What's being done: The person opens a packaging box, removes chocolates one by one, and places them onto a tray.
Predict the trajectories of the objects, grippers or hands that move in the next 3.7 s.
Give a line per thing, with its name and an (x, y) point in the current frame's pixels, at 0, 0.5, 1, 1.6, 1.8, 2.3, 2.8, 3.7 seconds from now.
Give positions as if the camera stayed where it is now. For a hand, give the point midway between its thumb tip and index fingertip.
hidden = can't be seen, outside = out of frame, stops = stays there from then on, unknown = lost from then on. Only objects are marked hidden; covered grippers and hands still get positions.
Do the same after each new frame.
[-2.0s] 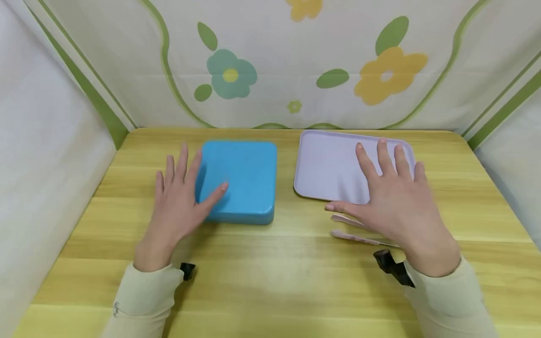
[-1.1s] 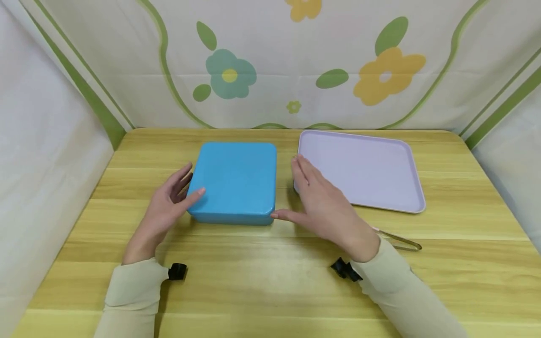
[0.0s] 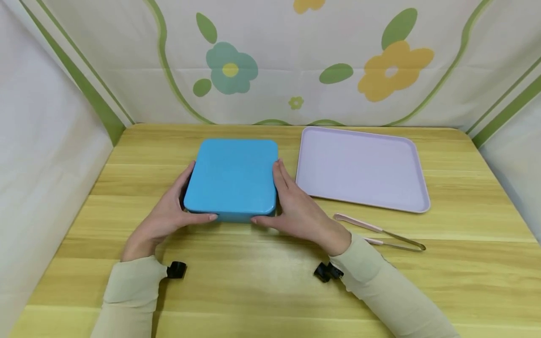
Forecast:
left hand: (203, 187) (203, 188) (202, 186) (201, 186) (200, 187) (198, 188) (196, 176) (190, 153)
right hand: (263, 190) (263, 191) (262, 190) (264, 189) (264, 190) (263, 192) (263, 184) (266, 155)

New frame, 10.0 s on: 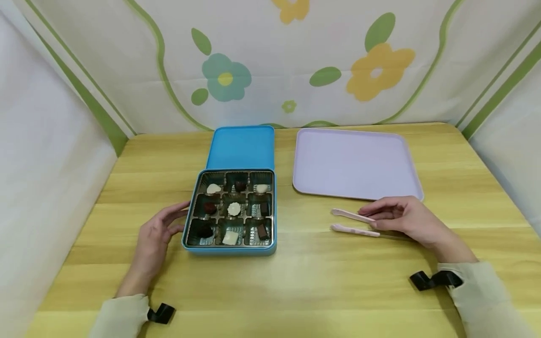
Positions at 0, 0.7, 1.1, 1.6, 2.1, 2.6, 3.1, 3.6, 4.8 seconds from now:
pink-tipped metal tongs: (374, 227) (371, 224) (366, 224) (367, 224) (365, 222) (353, 206) (331, 174) (303, 168) (274, 173)
left hand: (171, 211) (193, 232) (194, 227) stops
right hand: (368, 220) (364, 216) (368, 210) (368, 224) (368, 227) (360, 210) (337, 177) (306, 170) (275, 171)

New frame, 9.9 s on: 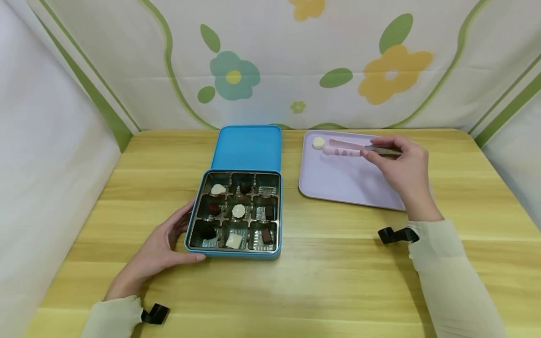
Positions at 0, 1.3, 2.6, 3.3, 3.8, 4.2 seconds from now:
pink-tipped metal tongs: (362, 149) (293, 197) (299, 191) (304, 188) (335, 173) (361, 164)
dark square chocolate: (270, 212) (270, 212) (265, 203) (266, 201) (292, 179) (319, 165)
right hand: (369, 145) (294, 199) (305, 187) (308, 185) (342, 169) (366, 163)

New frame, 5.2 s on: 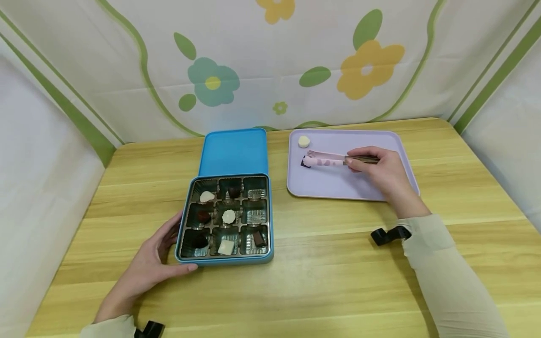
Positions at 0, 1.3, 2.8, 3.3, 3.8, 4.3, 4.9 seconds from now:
pink-tipped metal tongs: (343, 160) (329, 168) (273, 222) (266, 232) (291, 209) (294, 212) (299, 203)
brown rectangular chocolate: (259, 238) (259, 238) (259, 238) (254, 239) (256, 225) (257, 224) (260, 213)
right hand: (349, 157) (335, 163) (276, 223) (265, 235) (293, 207) (298, 215) (305, 204)

